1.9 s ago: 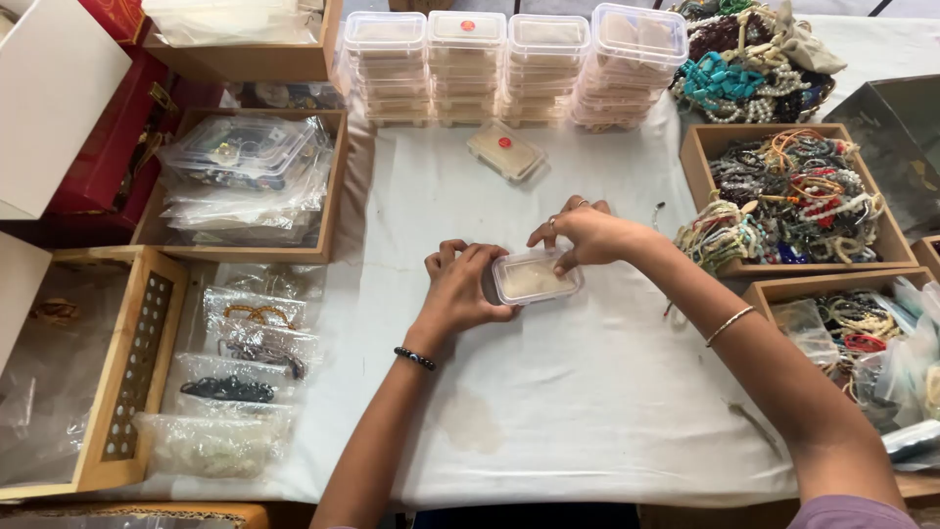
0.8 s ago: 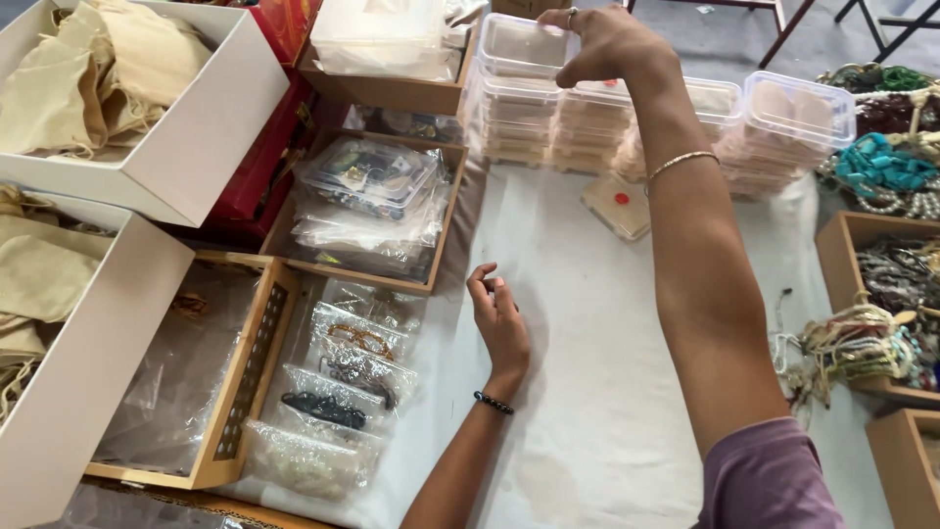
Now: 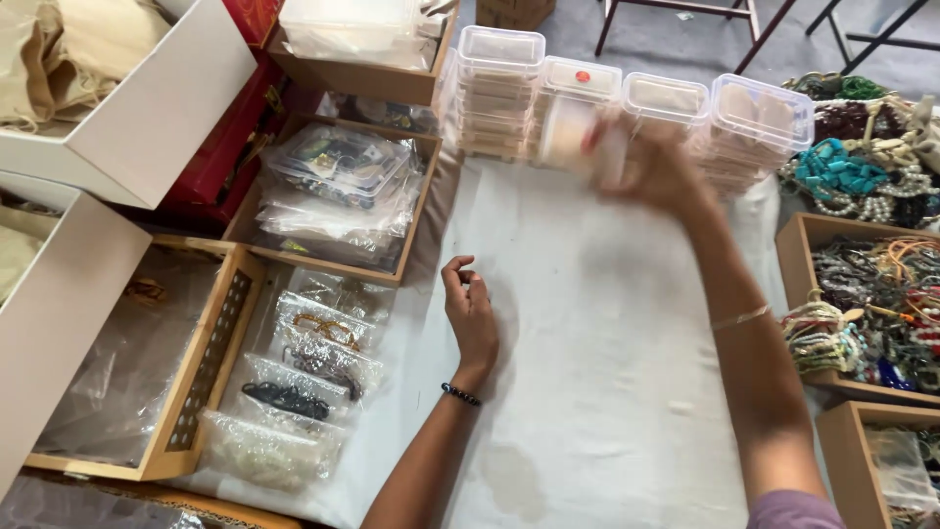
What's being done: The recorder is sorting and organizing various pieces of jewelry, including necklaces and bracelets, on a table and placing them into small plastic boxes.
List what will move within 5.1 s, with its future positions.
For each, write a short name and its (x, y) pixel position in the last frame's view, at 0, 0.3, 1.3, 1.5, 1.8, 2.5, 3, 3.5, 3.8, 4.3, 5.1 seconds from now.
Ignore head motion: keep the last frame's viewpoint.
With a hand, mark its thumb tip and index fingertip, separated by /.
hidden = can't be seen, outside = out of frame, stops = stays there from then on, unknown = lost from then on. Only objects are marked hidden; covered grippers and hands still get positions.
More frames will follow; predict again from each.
plastic box with red sticker: (580, 137) (590, 33) hidden hidden hidden hidden (579, 69) hidden hidden hidden hidden
pale purple bead strand: hidden hidden hidden hidden (838, 230) (584, 293) (591, 234) (581, 288) (592, 279) (587, 280) (597, 279)
right hand: (596, 187)/(594, 140) (607, 68)/(623, 13) (813, 235)/(811, 230) (830, 253)/(827, 244) (855, 207)/(864, 191) (609, 325)/(608, 300) (697, 264)/(696, 265) (603, 309)/(598, 272) (657, 290)/(663, 271) (626, 304)/(625, 286) (677, 287)/(676, 262)

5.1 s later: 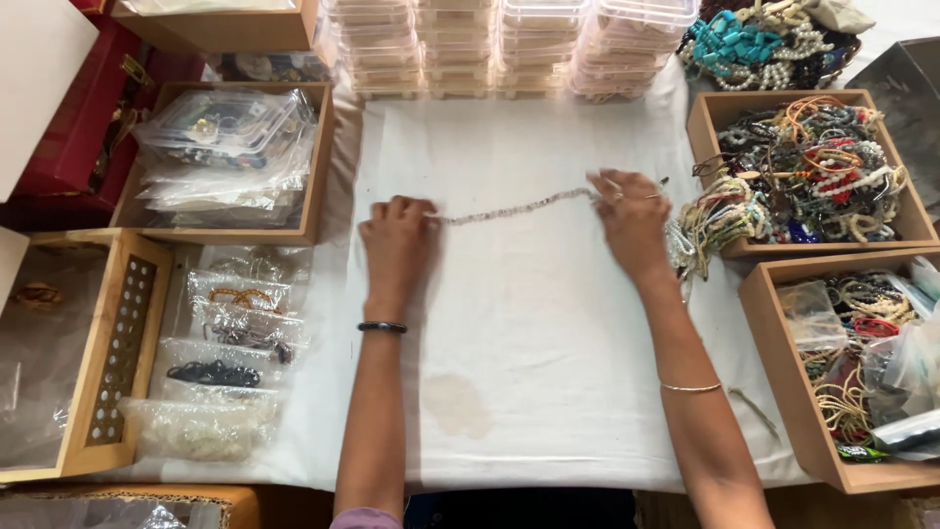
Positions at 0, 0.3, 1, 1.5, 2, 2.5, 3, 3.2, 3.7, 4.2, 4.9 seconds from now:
pale purple bead strand: (511, 210) (514, 213) (531, 223) (514, 211) (487, 209) (526, 164) (533, 188) (563, 193) (630, 231) (617, 230) (507, 122)
left hand: (435, 224)/(441, 213) (445, 226)/(435, 217) (396, 193)/(393, 186) (432, 224)/(436, 217) (385, 237)/(378, 228) (320, 189)/(327, 183) (323, 201)/(301, 182) (290, 204)/(271, 188) (494, 268)/(507, 241) (498, 239)/(499, 236) (442, 215)/(457, 195)
right hand: (590, 206)/(585, 180) (587, 211)/(584, 196) (615, 196)/(617, 185) (578, 216)/(570, 213) (575, 208)/(577, 200) (727, 159)/(730, 152) (765, 157)/(781, 150) (787, 155)/(799, 149) (784, 154)/(795, 148) (788, 154)/(806, 144) outside

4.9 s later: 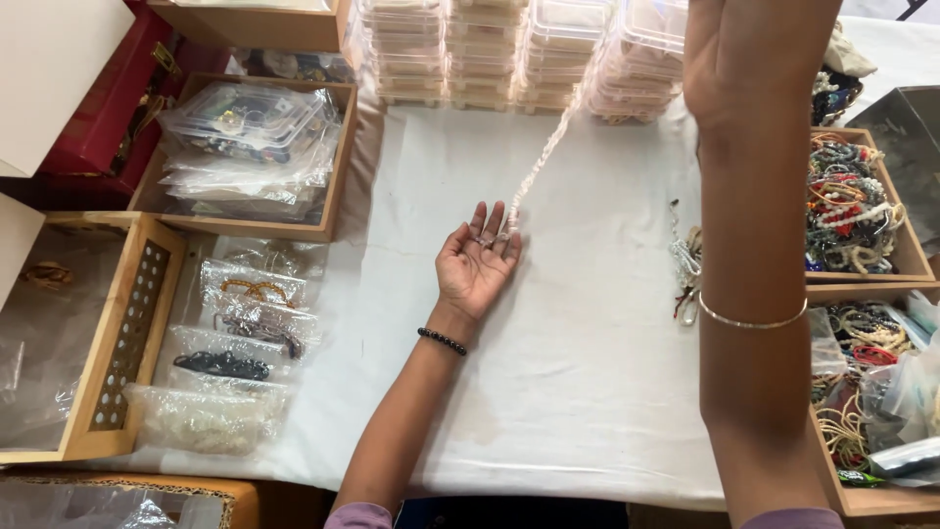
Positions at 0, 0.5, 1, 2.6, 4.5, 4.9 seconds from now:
pale purple bead strand: (555, 140) (477, 205) (507, 230) (434, 164) stops
left hand: (466, 225)/(482, 206) (458, 221)/(473, 195) (459, 217)/(479, 193) (511, 220)/(548, 217) (481, 212)/(511, 195) (473, 213)/(501, 189)
right hand: outside (510, 132)/(509, 124) (509, 200)/(494, 203) (727, 59)/(722, 81) unknown

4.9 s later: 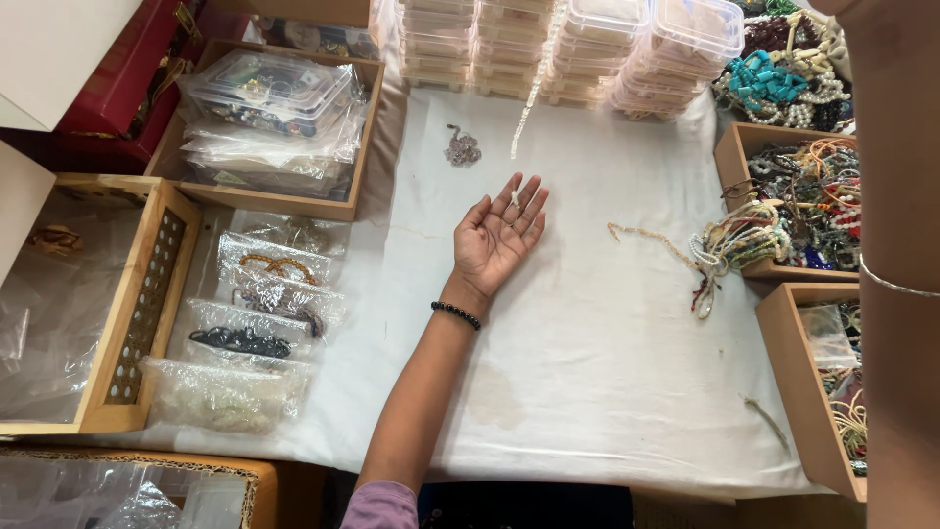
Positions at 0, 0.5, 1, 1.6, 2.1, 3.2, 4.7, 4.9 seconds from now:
pale green bead strand: hidden hidden (482, 228) (511, 232) (501, 160) (526, 145) stops
peach chip bead strand: (656, 238) (656, 238) (656, 238) (656, 238) hidden (612, 218) (582, 139) (565, 158)
left hand: (491, 198)/(520, 175) (486, 192)/(514, 169) (480, 193)/(501, 170) (498, 191)/(521, 179) (442, 185)/(463, 180) (509, 200)/(532, 190) (492, 205)/(530, 187) (478, 199)/(514, 178)

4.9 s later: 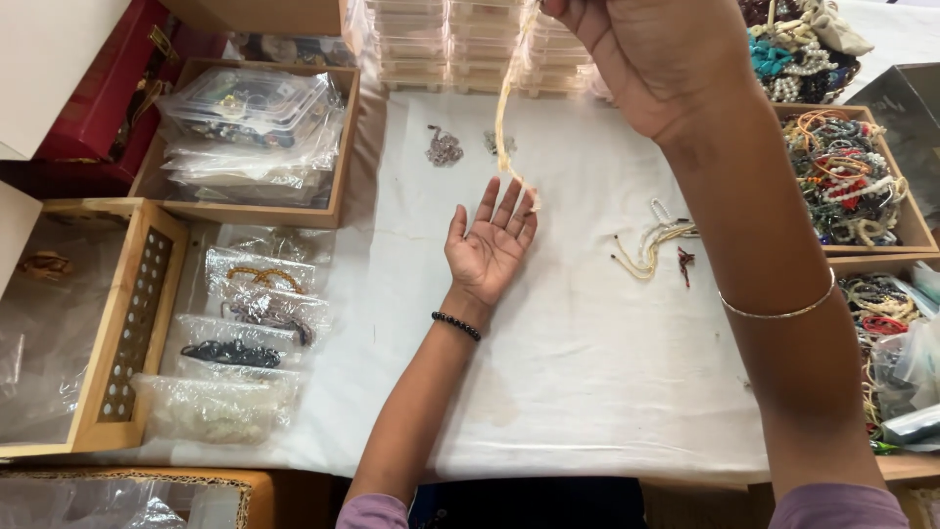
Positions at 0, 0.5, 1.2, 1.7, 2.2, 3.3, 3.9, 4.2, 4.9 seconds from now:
peach chip bead strand: (523, 161) (500, 204) (485, 234) (536, 228) (544, 147) stops
cream yellow bead strand: (646, 254) (646, 254) (646, 254) (646, 254) (646, 254) (684, 210) (502, 237) (520, 237) (548, 267)
left hand: (462, 203)/(497, 179) (479, 199)/(510, 175) (467, 201)/(478, 186) (399, 193)/(449, 178) (436, 189)/(470, 198) (482, 204)/(525, 195) (476, 212)/(507, 196) (498, 204)/(539, 189) (524, 228)/(529, 243)

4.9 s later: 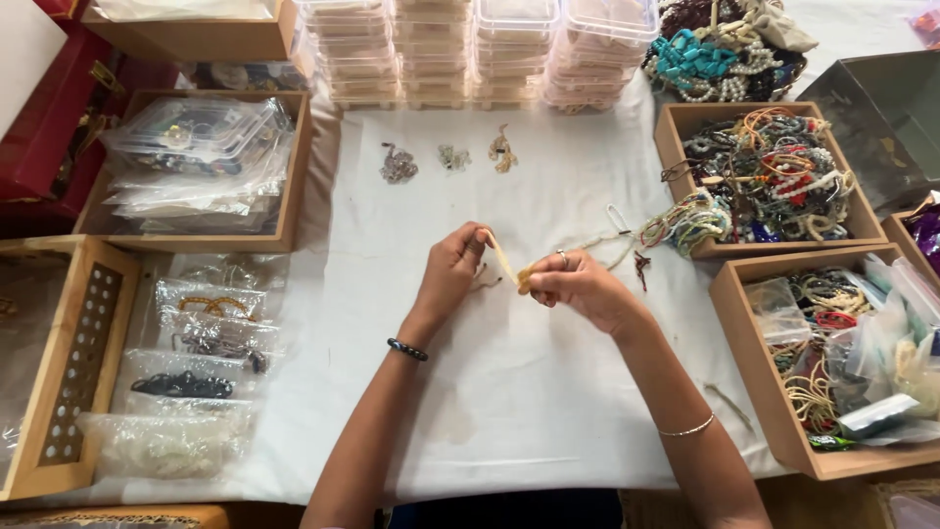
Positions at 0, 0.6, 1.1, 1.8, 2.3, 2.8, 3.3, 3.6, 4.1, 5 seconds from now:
cream yellow bead strand: (511, 270) (520, 277) (538, 245) (525, 257) (527, 263) (519, 267) (541, 151) (547, 152) (539, 148) (539, 148)
white bead necklace: (605, 250) (605, 250) (605, 250) (605, 250) (605, 250) (605, 250) (605, 250) (605, 250) (605, 250) (578, 270)
left hand: (487, 234)/(494, 247) (510, 265)/(510, 264) (509, 272)/(517, 263) (511, 271)/(516, 258) (510, 254)/(521, 253) (512, 257)/(520, 255) (504, 256)/(514, 250) (506, 260)/(517, 256) (497, 254)/(508, 249) (536, 313)/(552, 278)
right hand: (537, 279)/(525, 279) (533, 280)/(524, 279) (548, 243)/(549, 238) (532, 262)/(534, 257) (544, 264)/(546, 262) (536, 270)/(541, 268) (550, 144)/(547, 148) (557, 151)/(562, 153) (581, 151)/(585, 142) (513, 304)/(508, 309)

